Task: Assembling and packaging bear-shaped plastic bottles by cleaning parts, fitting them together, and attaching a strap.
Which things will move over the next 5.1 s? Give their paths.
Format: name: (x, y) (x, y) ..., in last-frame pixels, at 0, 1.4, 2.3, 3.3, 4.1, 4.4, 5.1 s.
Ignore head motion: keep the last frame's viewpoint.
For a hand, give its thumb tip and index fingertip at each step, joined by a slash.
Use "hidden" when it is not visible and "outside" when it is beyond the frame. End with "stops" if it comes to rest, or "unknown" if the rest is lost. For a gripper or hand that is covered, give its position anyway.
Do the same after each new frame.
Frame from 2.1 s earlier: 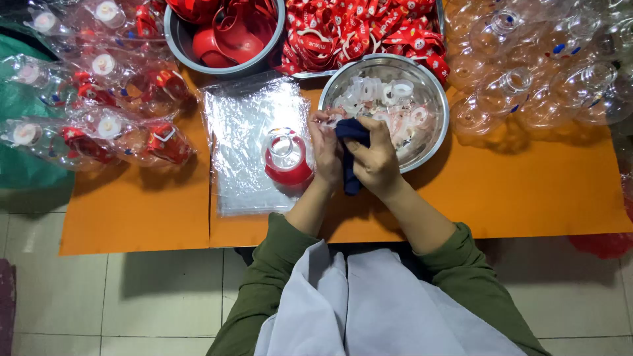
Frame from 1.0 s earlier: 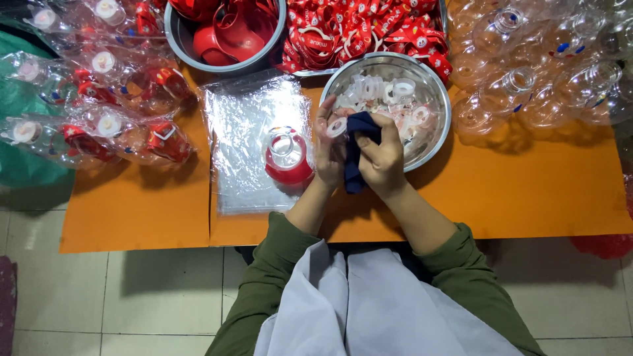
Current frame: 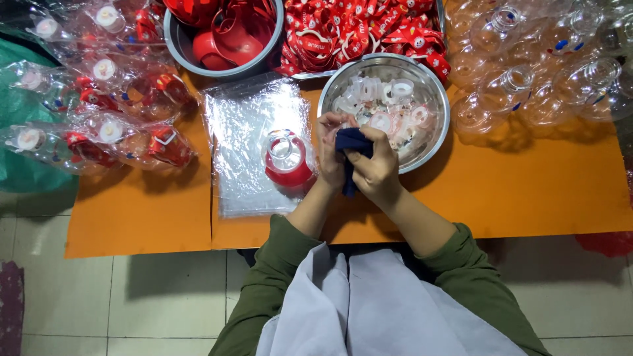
clear plastic bottle cap: (339, 129) (328, 125) (326, 137) (340, 129) (336, 131) stops
navy blue cloth: (352, 150) (352, 153) (357, 155) (360, 158) (355, 165) (361, 168) (353, 163)
left hand: (328, 135)/(342, 118) (312, 127)/(317, 109) (302, 126)/(332, 115) (346, 142)/(329, 106) (316, 124)/(333, 113) (325, 124)/(338, 115) (322, 124)/(347, 125)
right hand: (356, 149)/(345, 149) (358, 144)/(345, 149) (365, 143)/(352, 151) (371, 146)/(360, 149) (349, 147)/(341, 140) (350, 145)/(343, 141) (352, 160)/(337, 161)

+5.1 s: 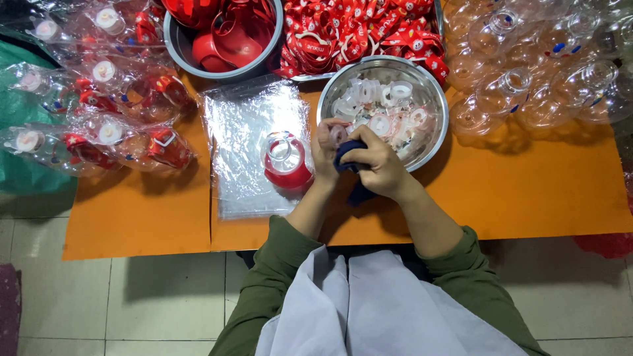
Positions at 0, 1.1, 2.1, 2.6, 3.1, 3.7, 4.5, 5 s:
clear plastic bottle cap: (337, 135) (336, 143) (336, 143) (332, 143) (329, 142) (340, 134) (359, 132) (347, 125)
navy blue cloth: (353, 164) (354, 155) (352, 146) (345, 150) (349, 148) (356, 145) (377, 143) (363, 139)
left hand: (323, 125)/(347, 126) (314, 129)/(344, 132) (309, 132)/(336, 126) (306, 133)/(337, 131) (305, 133)/(335, 129) (323, 135)/(347, 122) (353, 139)/(353, 119) (334, 133)/(344, 115)
right hand: (352, 160)/(337, 162) (350, 153)/(345, 152) (353, 143)/(340, 143) (346, 150)/(337, 158) (355, 147)/(343, 154) (362, 140)/(347, 140) (391, 136)/(379, 132) (362, 134)/(352, 139)

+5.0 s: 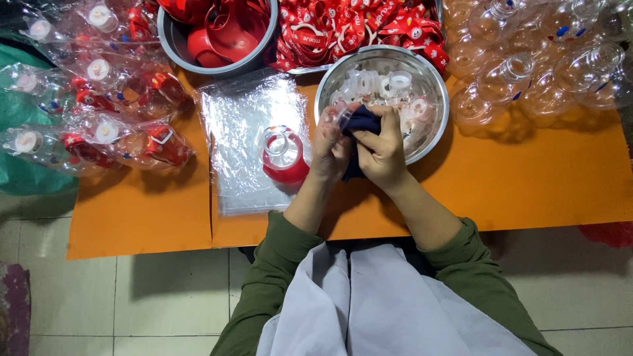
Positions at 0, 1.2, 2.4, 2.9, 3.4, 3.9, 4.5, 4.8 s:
clear plastic bottle cap: (343, 120) (339, 118) (326, 129) (338, 135) (341, 133) (336, 132) (328, 127) (334, 136)
navy blue cloth: (359, 133) (359, 162) (347, 161) (374, 192) (365, 182) (357, 165) (349, 161) (349, 185)
left hand: (330, 128)/(341, 109) (342, 130)/(342, 99) (332, 137)/(330, 109) (353, 146)/(346, 122) (350, 144)/(346, 113) (344, 144)/(342, 114) (325, 138)/(332, 100) (345, 152)/(333, 108)
right hand: (358, 128)/(348, 134) (341, 152)/(340, 128) (337, 156)/(333, 139) (364, 139)/(359, 143) (361, 153)/(351, 141) (355, 144)/(339, 133) (353, 150)/(347, 135) (338, 155)/(333, 156)

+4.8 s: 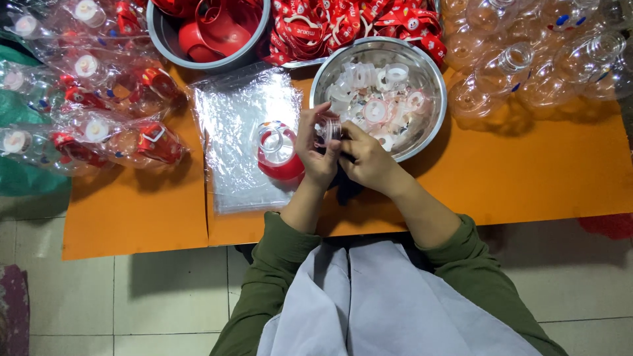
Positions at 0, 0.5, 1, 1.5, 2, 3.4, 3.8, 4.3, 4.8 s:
clear plastic bottle cap: (329, 132) (317, 123) (343, 128) (327, 119) (326, 118) (320, 116) stops
left hand: (341, 148)/(328, 102) (324, 132)/(308, 99) (352, 123)/(361, 123) (330, 109)/(336, 104) (328, 108)/(333, 101) (316, 105)/(325, 95) stops
right hand: (335, 151)/(329, 152) (336, 171)/(332, 169) (377, 123)/(367, 116) (361, 130)/(360, 121) (399, 106)/(400, 99) (366, 106)/(373, 103) (347, 109)/(336, 92) (369, 105)/(345, 77) (362, 111)/(353, 90)

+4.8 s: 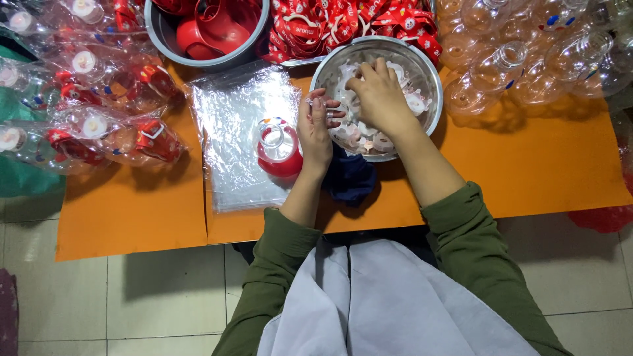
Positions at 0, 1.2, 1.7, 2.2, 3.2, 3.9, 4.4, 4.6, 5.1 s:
left hand: (316, 100)/(325, 92) (306, 105)/(312, 89) (306, 106)/(309, 88) (306, 108)/(310, 89) (300, 105)/(325, 92) (295, 104)/(316, 90) (300, 104)/(319, 91) stops
right hand: (359, 108)/(350, 87) (341, 111)/(339, 103) (331, 112)/(334, 113) (358, 105)/(357, 93) (357, 106)/(366, 99) (365, 117)/(371, 120) (373, 97)/(373, 105) (368, 99)/(374, 105) (367, 97)/(363, 104)

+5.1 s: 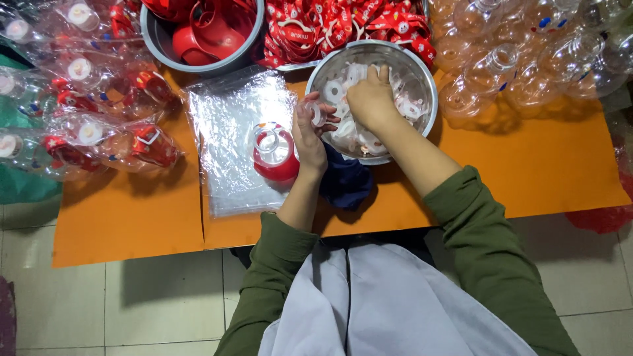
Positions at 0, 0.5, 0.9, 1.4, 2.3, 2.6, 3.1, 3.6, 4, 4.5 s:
clear plastic bottle cap: (315, 114) (315, 113) (315, 112) (314, 112) (322, 119) (329, 114) (327, 114) (330, 113) (329, 114) (322, 110)
small white cap insert: hidden hidden hidden hidden (350, 100) (347, 101) (327, 114) (329, 112) (329, 114) hidden
left hand: (298, 107)/(317, 96) (297, 106)/(316, 94) (294, 106)/(315, 91) (295, 105)/(313, 91) (301, 107)/(321, 93) (308, 103)/(328, 100) (307, 105)/(322, 104) (311, 108)/(327, 102) (312, 107)/(329, 103) (316, 113)/(311, 91)
right hand: (364, 100)/(359, 107) (365, 102)/(361, 106) (348, 93)/(352, 97) (350, 92)/(352, 98) (349, 99)/(354, 93) (346, 99)/(351, 92) (331, 111)/(333, 112) (333, 109)/(335, 108) (333, 111)/(333, 111) (325, 115)/(322, 109)

